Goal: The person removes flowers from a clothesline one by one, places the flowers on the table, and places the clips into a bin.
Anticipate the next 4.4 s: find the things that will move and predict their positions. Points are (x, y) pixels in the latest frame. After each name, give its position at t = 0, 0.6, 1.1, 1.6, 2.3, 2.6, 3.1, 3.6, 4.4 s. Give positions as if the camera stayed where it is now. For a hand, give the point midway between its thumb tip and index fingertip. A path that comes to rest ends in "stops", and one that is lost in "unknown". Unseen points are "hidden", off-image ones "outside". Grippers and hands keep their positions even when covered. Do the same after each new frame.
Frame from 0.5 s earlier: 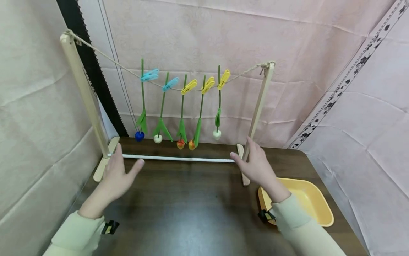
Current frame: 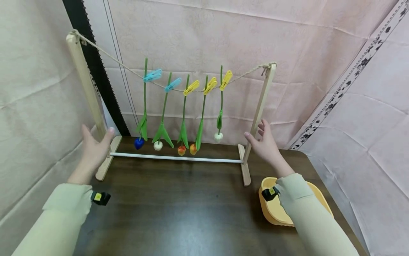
left hand: (95, 126) (100, 113) (100, 118) (100, 118) (98, 121) (97, 121) (96, 120) (95, 123) (93, 127)
right hand: (253, 126) (252, 120) (253, 125) (253, 125) (254, 130) (255, 132) (255, 135) (256, 137) (257, 141)

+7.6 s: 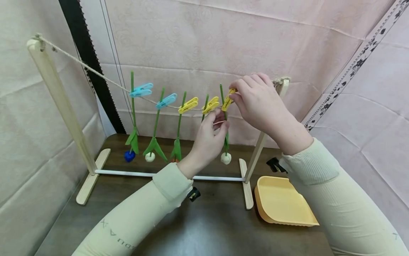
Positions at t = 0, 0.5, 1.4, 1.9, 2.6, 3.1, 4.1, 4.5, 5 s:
white tulip: (226, 139) (228, 146) (205, 161) (198, 180) (151, 202) (137, 207) (130, 213) (154, 214) (154, 214)
yellow clothespin: (228, 100) (228, 106) (236, 103) (241, 154) (259, 182) (274, 190) (277, 199) stops
left hand: (227, 117) (228, 120) (214, 148) (198, 183) (174, 199) (168, 209) (166, 214) (182, 192) (194, 150)
right hand: (231, 93) (230, 98) (242, 104) (244, 155) (259, 182) (273, 191) (281, 196) (267, 178) (242, 142)

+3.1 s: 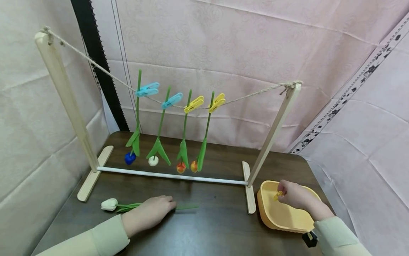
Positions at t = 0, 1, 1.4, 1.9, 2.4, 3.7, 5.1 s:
white tulip: (139, 206) (132, 212) (157, 215) stops
yellow-orange tulip: (203, 150) (203, 150) (203, 150) (203, 150) (203, 150) (205, 160) (179, 187)
yellow clothespin: (279, 195) (281, 205) stops
yellow clothespin: (217, 102) (217, 102) (217, 102) (217, 102) (217, 102) (217, 111) (251, 156)
left hand: (170, 210) (168, 215) (185, 193) (199, 151) (209, 133) (211, 130) (201, 171)
right hand: (278, 196) (285, 201) (272, 182) (249, 145) (227, 107) (219, 108) (252, 158)

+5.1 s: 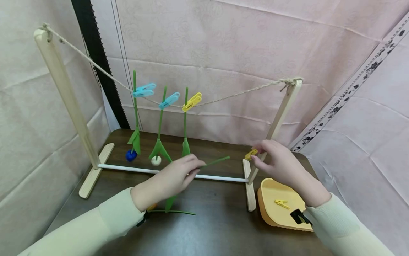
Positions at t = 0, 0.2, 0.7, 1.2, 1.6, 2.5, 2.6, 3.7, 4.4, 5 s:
yellow-orange tulip: (179, 185) (203, 183) (124, 209) (125, 216) (124, 216) (121, 217) (132, 224) stops
red-orange tulip: (186, 146) (186, 146) (186, 146) (186, 146) (186, 146) (186, 146) (186, 146) (186, 146) (185, 155) (182, 155)
yellow clothespin: (251, 154) (258, 164) (278, 188) (277, 197) (275, 203) (277, 212) stops
yellow clothespin: (192, 102) (192, 102) (192, 102) (192, 102) (192, 102) (192, 102) (192, 102) (192, 102) (192, 105) (193, 110)
left hand: (201, 169) (196, 185) (173, 207) (169, 214) (168, 216) (168, 214) (169, 208) (183, 133) (186, 126) (186, 130)
right hand: (252, 156) (260, 166) (278, 188) (277, 199) (277, 203) (283, 202) (280, 195) (206, 114) (198, 96) (198, 105)

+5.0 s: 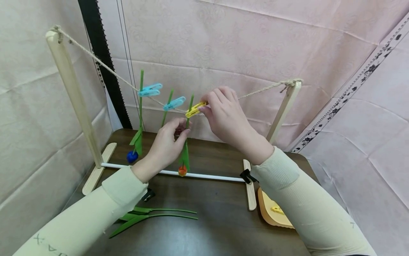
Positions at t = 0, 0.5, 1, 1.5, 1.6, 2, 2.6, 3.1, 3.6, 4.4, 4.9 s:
red-orange tulip: (185, 154) (186, 154) (175, 161) (170, 166) (187, 153) (153, 184) (125, 205) (123, 210) (123, 212) (126, 217) (132, 233)
yellow clothespin: (196, 110) (196, 109) (210, 107) (224, 135) (225, 141) (239, 158) (270, 181) (277, 186) (276, 191) (277, 194) hidden
left hand: (189, 129) (189, 131) (184, 140) (183, 151) (184, 157) (177, 182) (171, 209) (169, 213) (168, 216) (169, 217) (176, 181)
right hand: (201, 105) (202, 105) (216, 109) (228, 138) (229, 143) (243, 162) (271, 182) (277, 186) (278, 190) (281, 193) (254, 181)

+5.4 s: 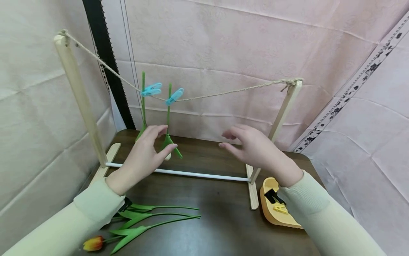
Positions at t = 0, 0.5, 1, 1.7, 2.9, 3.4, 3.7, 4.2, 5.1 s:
white tulip with spread leaves: (168, 141) (168, 141) (168, 143) (170, 145) (165, 165) (187, 164) (146, 181) (139, 197) (138, 202)
blue clothespin: (175, 97) (175, 97) (173, 99) (172, 106) (200, 112) (229, 137) (245, 157) (269, 177) (289, 194)
left hand: (170, 137) (169, 123) (168, 120) (170, 123) (175, 143) (188, 167) (184, 184) (175, 203) (172, 213)
right hand: (220, 142) (190, 111) (180, 92) (177, 101) (204, 114) (230, 138) (245, 158) (270, 178) (290, 193)

